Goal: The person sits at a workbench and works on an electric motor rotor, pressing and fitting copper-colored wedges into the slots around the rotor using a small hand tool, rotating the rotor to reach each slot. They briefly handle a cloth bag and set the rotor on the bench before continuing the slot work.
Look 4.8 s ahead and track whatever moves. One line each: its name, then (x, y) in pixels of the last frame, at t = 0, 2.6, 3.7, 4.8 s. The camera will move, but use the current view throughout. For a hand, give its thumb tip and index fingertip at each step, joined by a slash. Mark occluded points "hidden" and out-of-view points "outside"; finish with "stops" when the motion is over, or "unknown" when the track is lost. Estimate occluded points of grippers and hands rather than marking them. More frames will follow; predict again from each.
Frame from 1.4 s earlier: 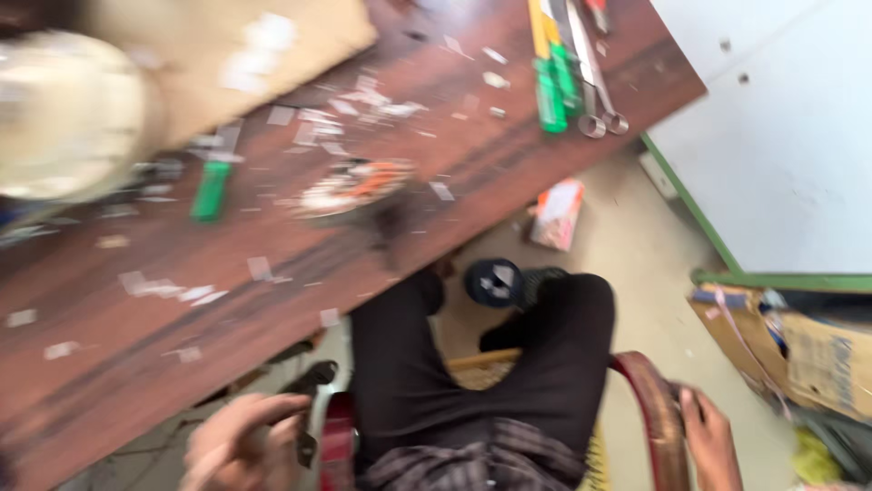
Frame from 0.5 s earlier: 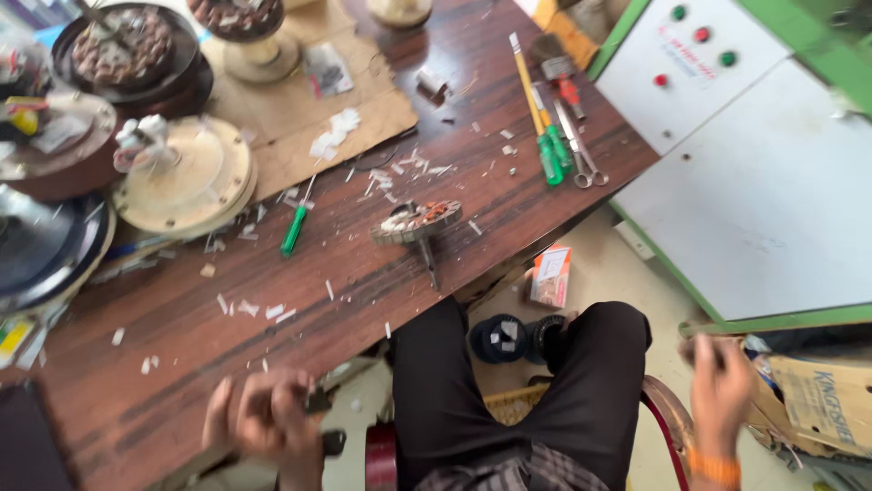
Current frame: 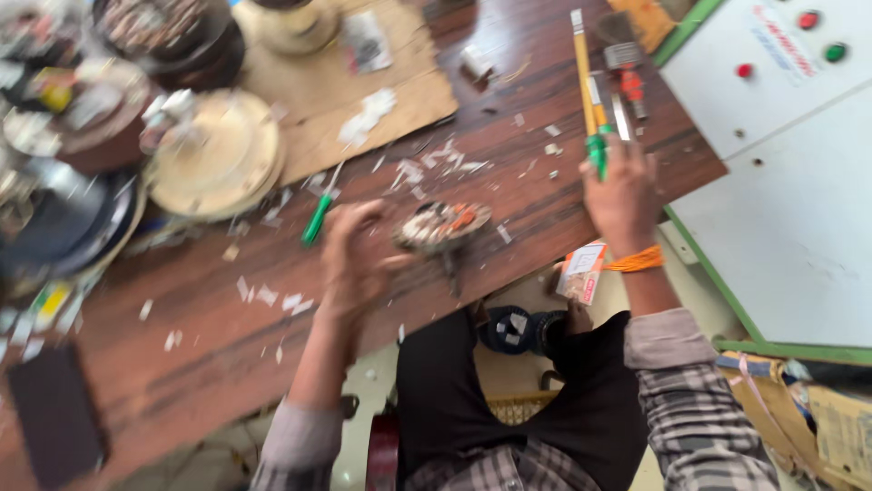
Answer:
metal motor rotor with copper windings: (443, 228) (448, 265) (453, 228) (447, 254)
long yellow screwdriver with green handle: (587, 102) outside outside hidden
left hand: (414, 255)/(371, 204) (428, 285)/(418, 273) (427, 262)/(424, 242) (270, 217)/(273, 210)
right hand: (587, 165)/(608, 132) outside outside (729, 395)/(719, 385)

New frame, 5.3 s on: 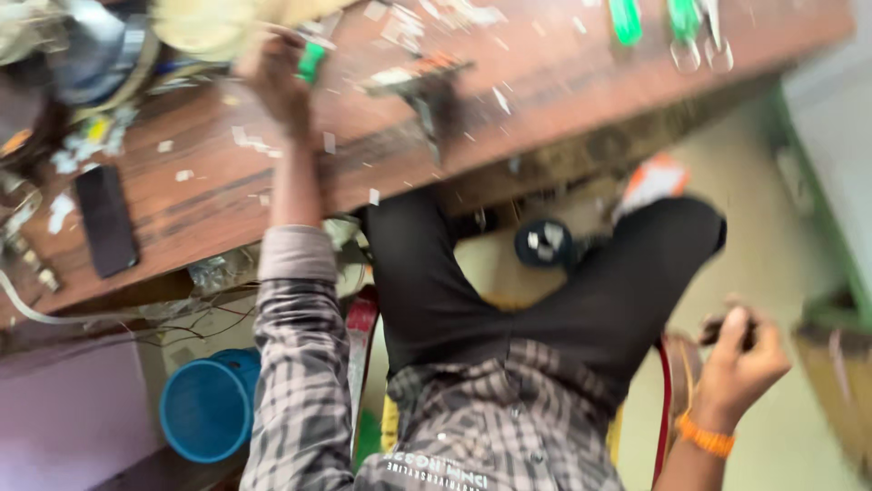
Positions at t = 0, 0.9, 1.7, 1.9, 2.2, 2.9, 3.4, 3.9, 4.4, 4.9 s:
metal motor rotor with copper windings: (420, 80) (433, 72) (442, 71) (433, 73) (461, 69) (445, 67) (444, 71) (441, 74) (463, 73) (452, 71)
small dark hand tool: (726, 331) (475, 122) (504, 10) outside outside (482, 130) (547, 82) (495, 4) outside (489, 93)
left hand: (273, 19)/(294, 33) (434, 117)/(410, 44) (442, 89)/(432, 54) (443, 93)/(424, 48) (459, 42)/outside (448, 68)/(450, 35) (454, 83)/(441, 51) (454, 87)/(435, 56) (461, 43)/(467, 29) (436, 60)/(448, 51)
right hand: (732, 305)/(721, 299) (472, 106)/(474, 104) (463, 22)/(468, 18) (455, 3)/outside (441, 1)/outside (465, 123)/(461, 116) (507, 76)/(505, 68) (460, 18)/(461, 8) outside (454, 94)/(458, 85)

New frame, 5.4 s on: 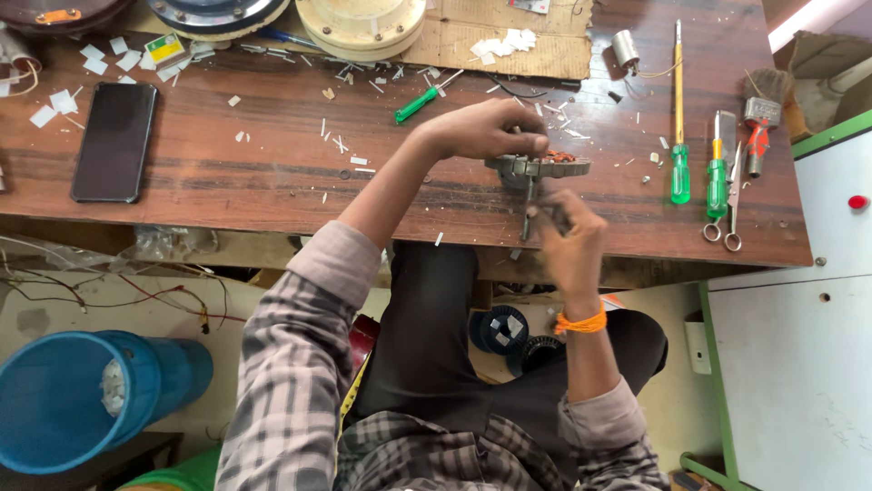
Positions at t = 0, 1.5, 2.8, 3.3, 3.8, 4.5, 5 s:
small dark hand tool: (556, 217) (587, 118) (642, 211) (592, 114) (587, 159) (585, 226) (628, 200)
left hand: (540, 153)/(541, 149) (550, 150)/(534, 127) (542, 184)/(548, 151) (554, 162)/(547, 132) (535, 159)/(546, 152) (548, 193)/(565, 155) (539, 186)/(560, 156)
right hand: (535, 208)/(537, 205) (552, 115)/(565, 109) (608, 194)/(610, 191) (558, 112)/(565, 105) (551, 158)/(561, 153) (565, 215)/(571, 212) (592, 200)/(591, 193)

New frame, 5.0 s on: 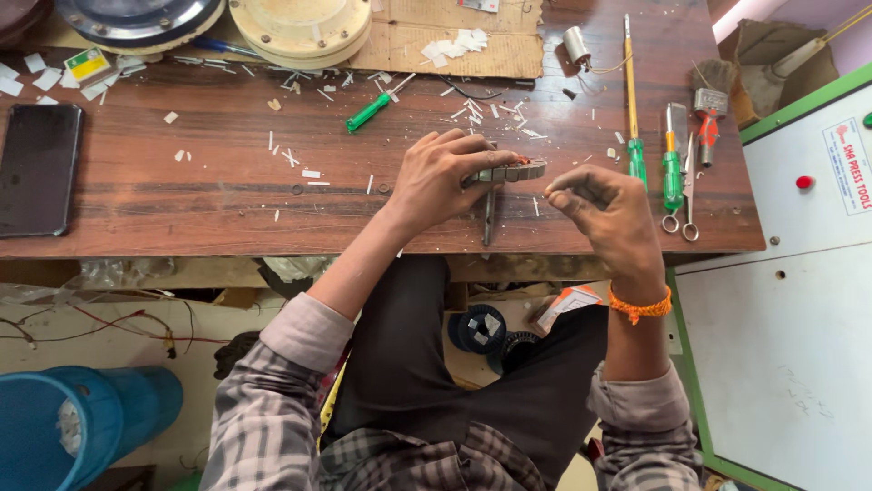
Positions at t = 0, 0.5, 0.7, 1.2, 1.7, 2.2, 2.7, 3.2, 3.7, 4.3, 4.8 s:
small dark hand tool: (589, 195) (588, 147) (563, 114) (548, 120) (526, 207) (559, 228) (567, 144) (548, 118) (530, 211) (587, 203) (553, 133)
left hand: (499, 186)/(518, 155) (499, 188)/(515, 156) (507, 194)/(510, 150) (503, 156)/(509, 145) (496, 160)/(508, 150) (502, 184)/(511, 149) (500, 182)/(504, 153) (513, 149)/(516, 137) (491, 162)/(509, 154) (509, 185)/(524, 154) (521, 170)/(507, 133)
right hand: (553, 197)/(551, 190) (555, 145)/(551, 145) (531, 115)/(531, 119) (514, 132)/(515, 128) (504, 198)/(507, 191) (540, 219)/(538, 206) (530, 134)/(534, 126) (511, 120)/(522, 115) (501, 201)/(504, 195) (553, 188)/(560, 186) (513, 130)/(529, 123)

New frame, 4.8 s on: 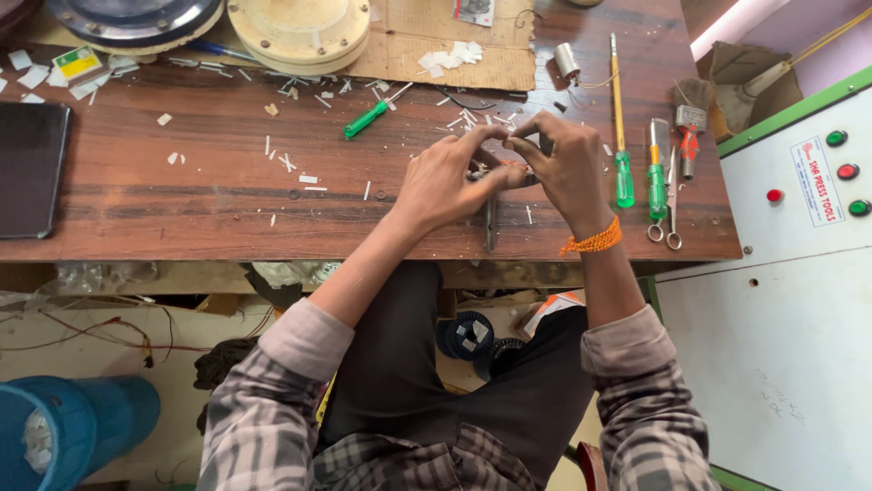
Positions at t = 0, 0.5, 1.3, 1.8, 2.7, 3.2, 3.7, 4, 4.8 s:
small dark hand tool: (545, 143) (540, 185) (567, 223) (549, 170) (528, 130) (535, 194) (529, 195) (520, 231) (562, 166)
left hand: (515, 178)/(500, 142) (491, 169)/(500, 158) (497, 194)/(511, 164) (492, 192)/(488, 168) (499, 162)/(479, 137) (483, 168)/(495, 157) (488, 168)/(501, 158) (499, 211)/(511, 164) (493, 194)/(499, 167)
right hand: (506, 140)/(522, 133) (504, 178)/(513, 175) (535, 208)/(537, 198) (511, 161)/(514, 156) (495, 130)/(511, 125) (500, 182)/(504, 173) (495, 191)/(502, 190) (499, 224)/(509, 220) (523, 157)/(539, 154)

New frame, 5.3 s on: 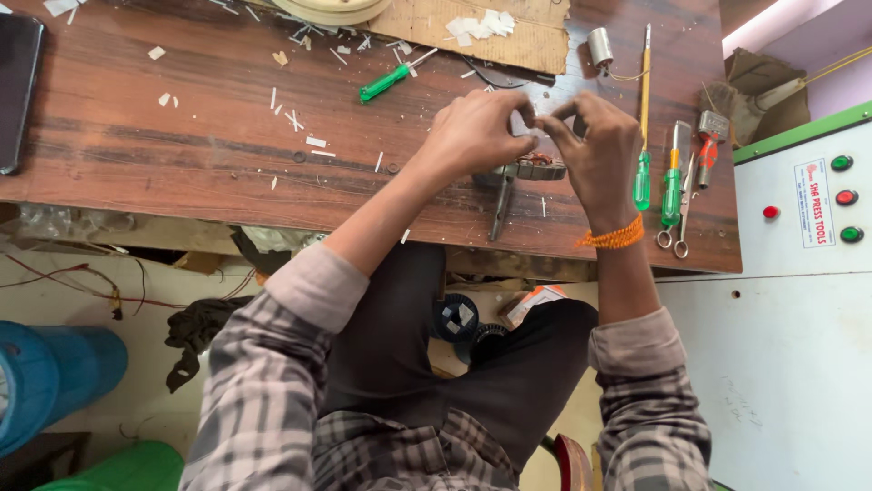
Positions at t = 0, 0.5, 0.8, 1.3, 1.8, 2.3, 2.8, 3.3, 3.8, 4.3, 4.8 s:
small dark hand tool: (578, 125) (538, 209) (520, 236) (546, 235) (573, 189) (567, 139) (565, 118) (551, 189) (538, 234) (579, 188) (571, 129)
left hand: (529, 142)/(519, 128) (499, 153)/(516, 148) (513, 196)/(506, 155) (515, 186)/(527, 148) (514, 185)/(522, 147) (506, 184)/(519, 155) (537, 149)/(518, 127) (506, 157)/(523, 146) (517, 190)/(541, 156) (512, 185)/(529, 154) (513, 180)/(549, 150)
right hand: (536, 118)/(557, 118) (509, 196)/(520, 191) (503, 220)/(509, 218) (526, 221)/(528, 217) (542, 170)/(551, 166) (533, 135)/(546, 130) (528, 112)/(552, 111) (517, 182)/(527, 175) (520, 222)/(522, 216) (547, 172)/(553, 167) (534, 127)/(541, 122)

